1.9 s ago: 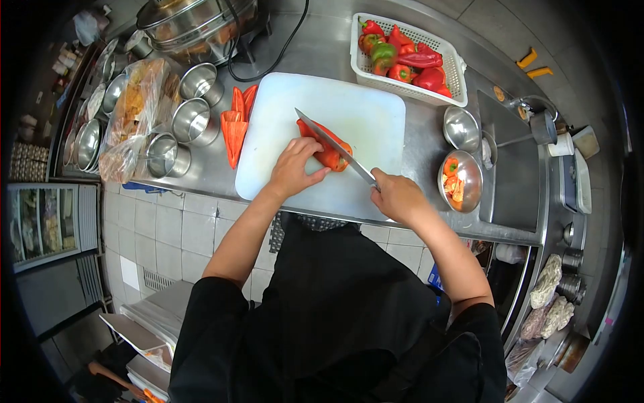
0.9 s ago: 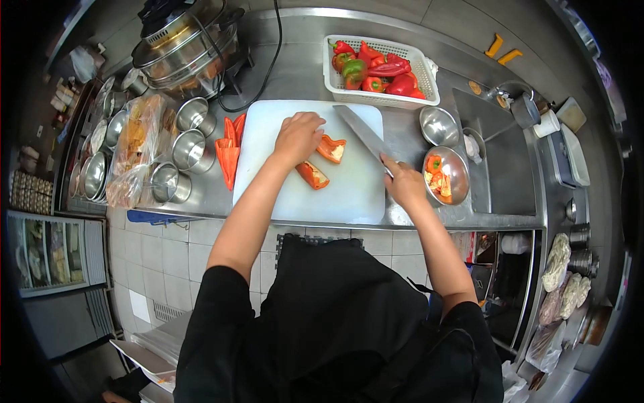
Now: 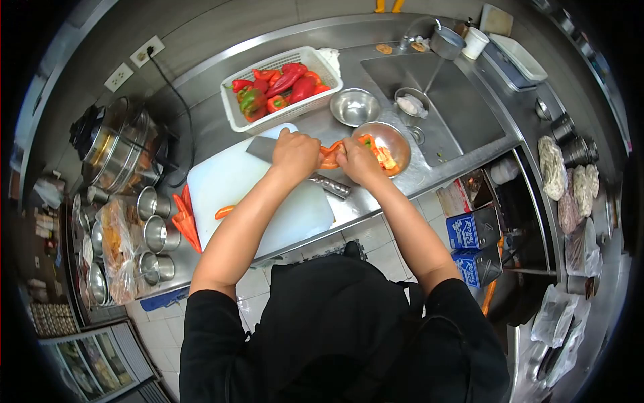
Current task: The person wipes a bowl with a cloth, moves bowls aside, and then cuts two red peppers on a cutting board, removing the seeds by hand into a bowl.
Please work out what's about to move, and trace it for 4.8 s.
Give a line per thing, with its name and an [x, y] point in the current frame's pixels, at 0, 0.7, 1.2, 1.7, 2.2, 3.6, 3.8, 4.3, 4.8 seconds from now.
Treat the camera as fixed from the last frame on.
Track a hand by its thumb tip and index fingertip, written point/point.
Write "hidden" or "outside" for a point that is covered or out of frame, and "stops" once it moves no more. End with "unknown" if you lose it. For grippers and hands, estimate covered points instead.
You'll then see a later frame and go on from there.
red pepper half: [330, 155] [360, 144] [358, 151] [358, 146] [365, 146] [175, 216] stops
red pepper half: [227, 212] [227, 212] [227, 212] [227, 212] [227, 212] [227, 225] [225, 224] [240, 213] [318, 159]
left hand: [316, 156]/[310, 155] [349, 143]/[345, 138] [346, 157]/[341, 149] [349, 150]/[338, 149] [355, 146]/[347, 145] [172, 228]/[172, 232] [175, 226]/[174, 231] [246, 207]/[251, 197] [314, 165]/[308, 162]
right hand: [337, 154]/[343, 148] [371, 138]/[370, 134] [374, 144]/[368, 143] [379, 160]/[372, 148] [385, 159]/[380, 144] [255, 235]/[243, 209] [250, 240]/[235, 208] [271, 218]/[239, 188] [325, 167]/[330, 139]

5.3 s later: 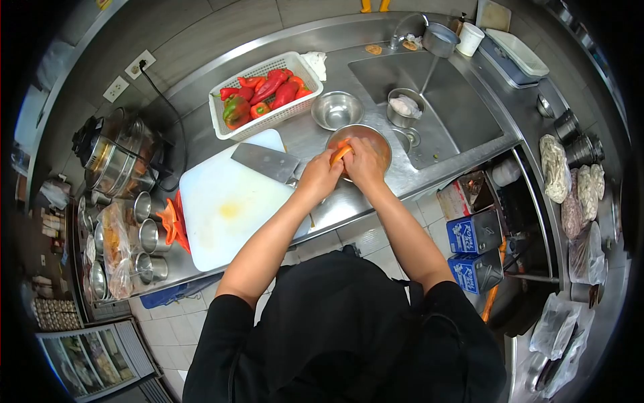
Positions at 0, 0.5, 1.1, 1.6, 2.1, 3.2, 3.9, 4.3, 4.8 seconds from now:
red pepper half: [340, 153] [346, 145] [340, 141] [339, 143] [335, 141] [344, 146] [342, 143] [329, 144] [335, 145]
left hand: [340, 160]/[336, 153] [337, 145]/[331, 143] [333, 143]/[327, 144] [330, 143]/[325, 143] [323, 140]/[322, 146] [333, 148]/[327, 151] [327, 135]/[325, 146] [308, 134]/[316, 151] [334, 147]/[331, 146]
right hand: [348, 151]/[349, 145] [358, 141]/[361, 135] [341, 153]/[339, 144] [348, 144]/[350, 145] [362, 141]/[361, 139] [356, 145]/[352, 143] [343, 158]/[342, 159] [376, 146]/[373, 145] [336, 154]/[338, 149]

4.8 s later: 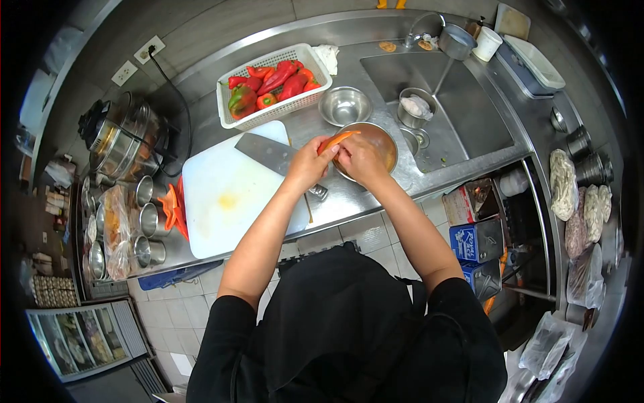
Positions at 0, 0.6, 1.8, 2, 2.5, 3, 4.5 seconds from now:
red pepper half: [336, 142] [343, 140] [304, 164] [305, 172] [308, 167] [339, 142] [168, 200]
left hand: [337, 144]/[334, 143] [333, 139]/[328, 135] [287, 158]/[296, 156] [295, 159]/[298, 157] [306, 157]/[301, 154] [338, 136]/[328, 126] [164, 195]/[158, 199]
right hand: [339, 151]/[341, 147] [364, 155]/[362, 146] [324, 161]/[326, 155] [322, 169]/[324, 168] [308, 159]/[310, 143] [353, 125]/[345, 106] [299, 201]/[292, 199]

